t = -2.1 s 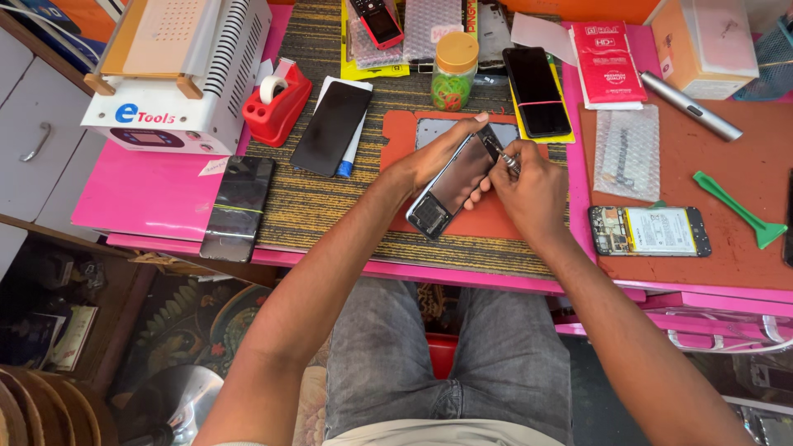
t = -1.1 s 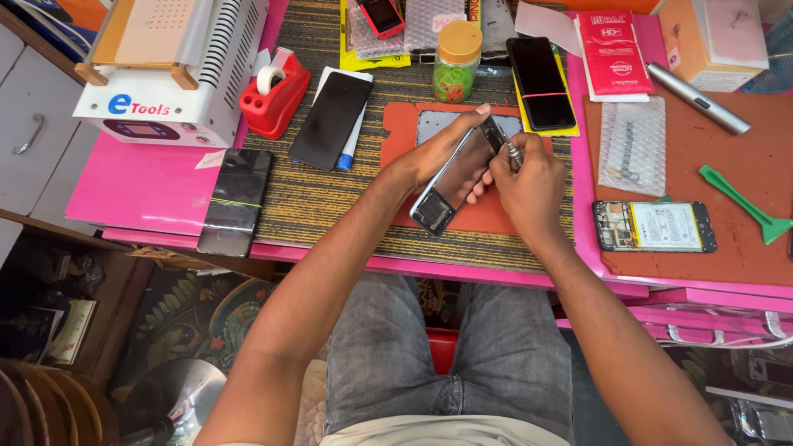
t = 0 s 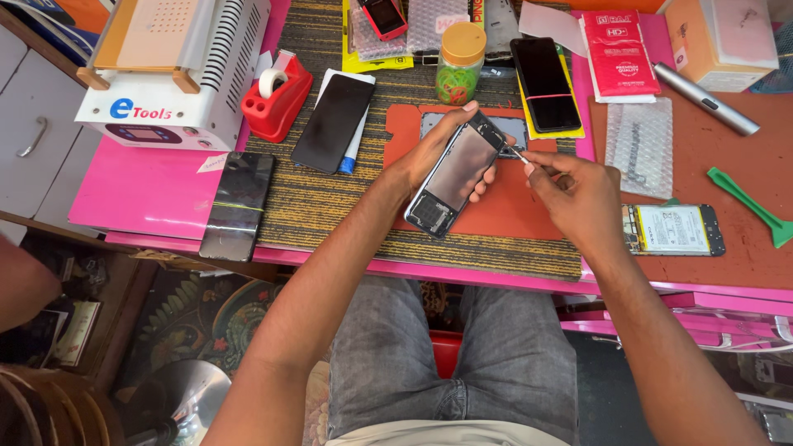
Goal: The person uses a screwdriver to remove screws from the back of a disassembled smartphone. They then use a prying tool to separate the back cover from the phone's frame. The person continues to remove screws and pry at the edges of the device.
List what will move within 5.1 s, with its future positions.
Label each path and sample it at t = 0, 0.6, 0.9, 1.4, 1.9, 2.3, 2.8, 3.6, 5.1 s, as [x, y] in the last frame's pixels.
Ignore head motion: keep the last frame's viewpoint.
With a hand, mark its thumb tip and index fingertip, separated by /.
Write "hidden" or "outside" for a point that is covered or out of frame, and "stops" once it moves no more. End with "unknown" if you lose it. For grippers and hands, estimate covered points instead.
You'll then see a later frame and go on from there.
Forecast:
small metal screwdriver: [538, 167] [541, 167] [518, 152] [521, 153] [522, 150] [522, 153] [525, 153] [534, 162] [516, 149]
left hand: [470, 100]/[513, 146] [474, 101]/[513, 149] [473, 101]/[511, 146] [476, 104]/[507, 148] [475, 111]/[500, 154] [477, 112]/[508, 153] [477, 108]/[509, 151] [472, 108]/[505, 154] [455, 101]/[496, 152]
right hand: [530, 168]/[528, 153] [531, 170]/[528, 151] [521, 163]/[542, 163] [527, 160]/[536, 144] [521, 158]/[539, 148] [525, 150]/[549, 157] [528, 157]/[549, 148] [526, 168]/[539, 133] [502, 142]/[509, 134]

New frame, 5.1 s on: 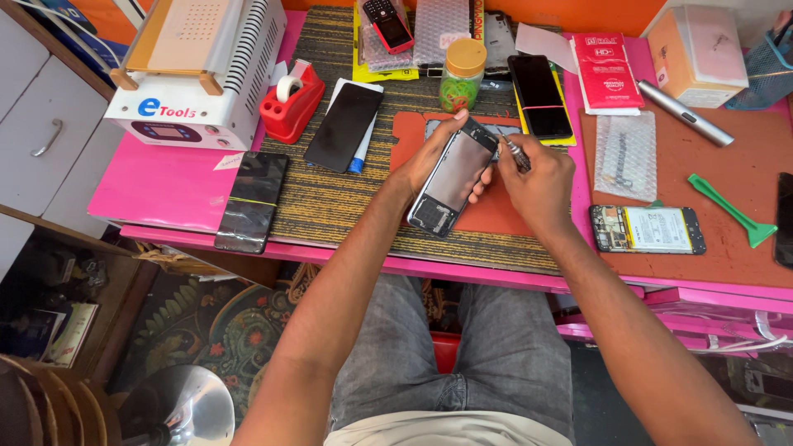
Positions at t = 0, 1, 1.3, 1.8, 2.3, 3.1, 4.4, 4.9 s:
smartphone with back cover removed: [454, 177] [482, 179] [485, 177] [494, 189] [498, 194] [511, 187] [489, 206] [481, 205]
small metal screwdriver: [515, 152] [519, 173] [518, 178] [523, 189] [526, 190] [564, 180] [595, 169] [585, 179]
left hand: [461, 107]/[497, 155] [476, 132]/[472, 119] [472, 131]/[469, 119] [472, 143]/[465, 137] [466, 149]/[456, 142] [445, 130]/[447, 119] [474, 168]/[467, 165] [463, 166]/[458, 163]
right hand: [503, 146]/[509, 138] [489, 179]/[488, 171] [487, 181]/[492, 169] [498, 192]/[506, 172] [500, 195]/[510, 182] [535, 187]/[533, 176] [585, 176]/[597, 156] [740, 324]/[765, 323]

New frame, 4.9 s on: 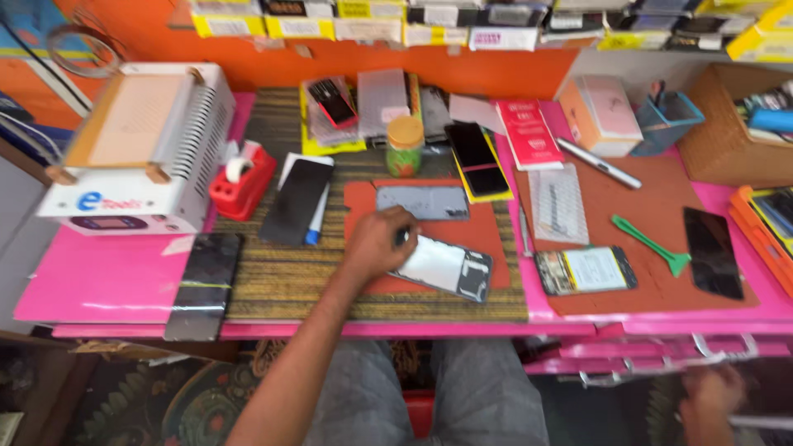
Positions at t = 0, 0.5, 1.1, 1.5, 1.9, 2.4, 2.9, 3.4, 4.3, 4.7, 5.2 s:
smartphone with back cover removed: [439, 264] [443, 262] [449, 268] [450, 268] [443, 265] [447, 243] [435, 227] [427, 230] [439, 233] stops
green-white braided charging cable: hidden [710, 376] [671, 425] [695, 432] [645, 423] [595, 240] [548, 198] [530, 225] [529, 229] [530, 219] [525, 223]
left hand: [418, 229]/[413, 226] [417, 231]/[415, 225] [436, 249]/[426, 235] [430, 292]/[437, 237] [428, 289]/[428, 238] [433, 247]/[413, 232] [417, 220]/[400, 218] [406, 239]/[394, 222] [422, 238]/[445, 217] [416, 237]/[445, 214] [414, 231]/[440, 213]
right hand: [692, 349]/[712, 346] [693, 372]/[686, 372] [650, 422]/[656, 433] [556, 399]/[557, 402] [542, 416]/[542, 419] [559, 234]/[538, 238] [494, 199]/[487, 193] [464, 210]/[459, 197] [466, 203]/[467, 199] [468, 197]/[470, 193] [467, 210]/[467, 201]

